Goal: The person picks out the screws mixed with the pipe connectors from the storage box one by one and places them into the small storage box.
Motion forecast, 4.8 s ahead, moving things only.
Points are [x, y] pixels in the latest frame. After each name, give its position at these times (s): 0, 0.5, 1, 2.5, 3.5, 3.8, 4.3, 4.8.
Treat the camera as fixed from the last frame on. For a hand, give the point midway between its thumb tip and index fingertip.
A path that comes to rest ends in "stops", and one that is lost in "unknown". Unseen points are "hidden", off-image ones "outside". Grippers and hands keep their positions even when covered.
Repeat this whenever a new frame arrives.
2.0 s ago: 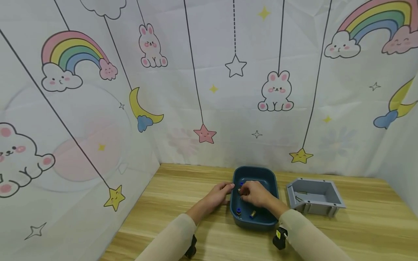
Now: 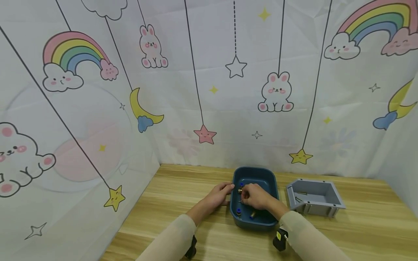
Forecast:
small metal screw: hidden hidden [243, 198] [259, 188] [275, 182] [281, 181] [289, 182] [295, 182]
right hand: [238, 199] [238, 198] [242, 197] [256, 188] [272, 182] [276, 181] [285, 181] [291, 181]

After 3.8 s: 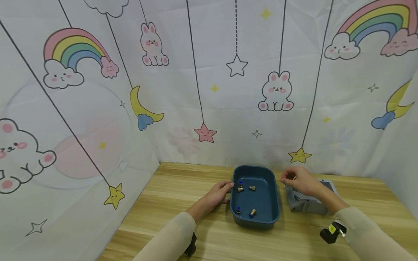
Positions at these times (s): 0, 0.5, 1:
small metal screw: [280, 180] [288, 180] [294, 180]
right hand: [276, 180] [284, 179] [290, 180]

